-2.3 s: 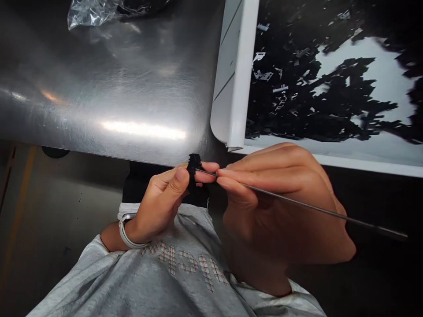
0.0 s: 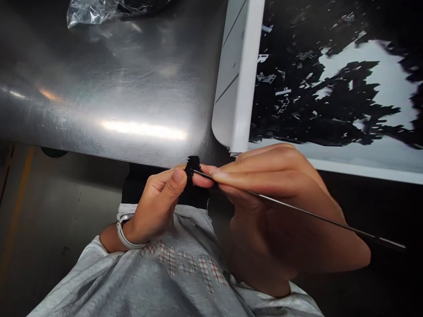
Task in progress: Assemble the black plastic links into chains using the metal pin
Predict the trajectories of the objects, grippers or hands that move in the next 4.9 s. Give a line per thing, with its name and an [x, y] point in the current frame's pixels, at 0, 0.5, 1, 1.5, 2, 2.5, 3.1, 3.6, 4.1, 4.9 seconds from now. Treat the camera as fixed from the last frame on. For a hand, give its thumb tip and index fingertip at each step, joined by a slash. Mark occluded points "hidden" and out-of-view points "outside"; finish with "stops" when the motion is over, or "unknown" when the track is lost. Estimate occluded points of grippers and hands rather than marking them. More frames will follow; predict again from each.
long thin metal pin: [299, 209] [256, 185] [231, 170] [230, 170] [228, 170] [230, 167] [235, 166] [241, 168] [246, 191] [280, 210]
black plastic link cluster: [193, 170] [194, 175] [201, 197] [198, 194] [199, 194] [201, 194] [202, 191] [202, 191] [198, 182] [204, 192]
left hand: [186, 160]/[212, 178] [183, 160]/[203, 187] [207, 170]/[195, 216] [201, 168]/[195, 213] [204, 171]/[195, 209] [206, 174]/[197, 212] [209, 170]/[199, 205] [199, 166]/[198, 194] [182, 158]/[191, 178] [195, 176]/[199, 199]

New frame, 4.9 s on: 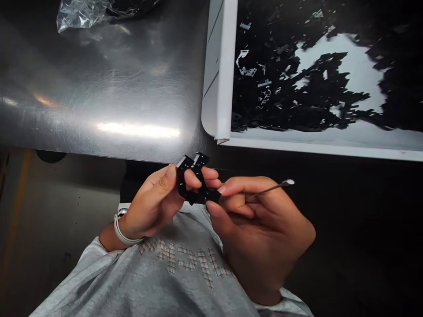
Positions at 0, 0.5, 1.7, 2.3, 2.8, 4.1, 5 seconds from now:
long thin metal pin: [264, 191] [253, 221] [227, 184] [242, 182] [246, 166] [235, 167] [207, 173]
black plastic link cluster: [195, 180] [190, 172] [192, 166] [198, 161] [214, 167] [200, 158] hidden
left hand: [184, 163]/[190, 186] [186, 161]/[191, 175] [188, 156]/[200, 168] [185, 166]/[211, 155] [187, 178]/[164, 132] [194, 181]/[180, 166] outside
right hand: [198, 195]/[214, 193] [197, 185]/[194, 184] [191, 175]/[192, 172] [187, 179]/[195, 177] [227, 167]/[210, 179] [205, 161]/[191, 166] [193, 169]/[175, 174]

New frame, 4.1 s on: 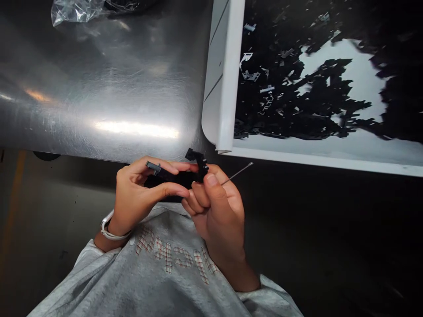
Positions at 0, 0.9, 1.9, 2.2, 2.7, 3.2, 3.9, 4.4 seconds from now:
long thin metal pin: [235, 175] [205, 177] [155, 192] [159, 190] [186, 185] [227, 187] [404, 196] [331, 198]
black plastic link cluster: hidden hidden hidden [322, 50] [297, 52] [317, 59] hidden [228, 175]
left hand: [192, 188]/[178, 172] outside [267, 81]/[268, 97] [310, 55]/[317, 63] [293, 65]/[303, 65] [261, 104]/[267, 107] unknown
right hand: [204, 168]/[190, 171] [191, 174]/[173, 177] [151, 194]/[149, 190] [155, 192]/[152, 190] [181, 181]/[169, 191] [168, 190]/[160, 194] [315, 180]/[281, 155] [242, 182]/[239, 177]

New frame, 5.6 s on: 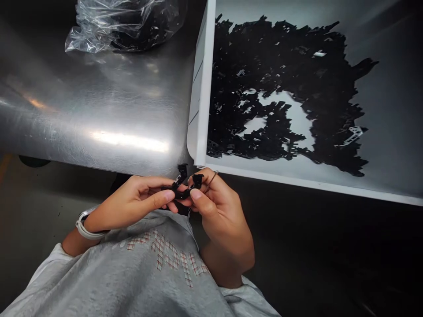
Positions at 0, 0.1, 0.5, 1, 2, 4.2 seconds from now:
long thin metal pin: [210, 182] [210, 182] [211, 185] [234, 193] [228, 209] [260, 219]
black plastic link cluster: [186, 185] [185, 185] [184, 198] [197, 191] [199, 195] [186, 188]
left hand: [183, 194]/[191, 197] [184, 195]/[191, 196] [183, 211]/[188, 212] [192, 204]/[184, 181] [193, 228]/[195, 211] [183, 171]/[184, 192]
right hand: [183, 185]/[183, 191] [183, 185]/[184, 190] [178, 189]/[182, 190] [207, 183]/[196, 196] [207, 196]/[182, 201] [198, 194]/[205, 196]

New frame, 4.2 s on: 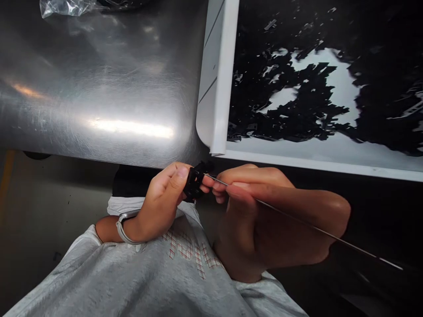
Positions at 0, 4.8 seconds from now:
black plastic link cluster: [196, 180] [202, 187]
left hand: [192, 160]/[193, 184] [200, 187]/[196, 197]
right hand: [211, 187]/[221, 189] [222, 187]/[218, 205]

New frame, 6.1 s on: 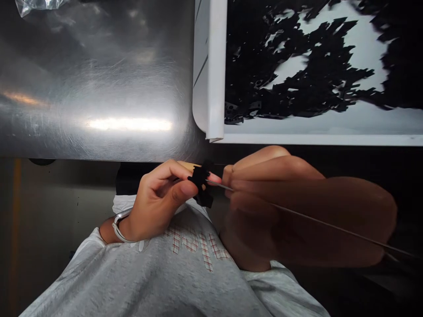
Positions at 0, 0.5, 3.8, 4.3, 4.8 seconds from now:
black plastic link cluster: [202, 183] [205, 189] [200, 182] [193, 177] [192, 185]
left hand: [195, 179]/[196, 193] [197, 172]/[203, 197] [194, 169]/[197, 194] [186, 167]/[190, 187] [181, 169]/[189, 192]

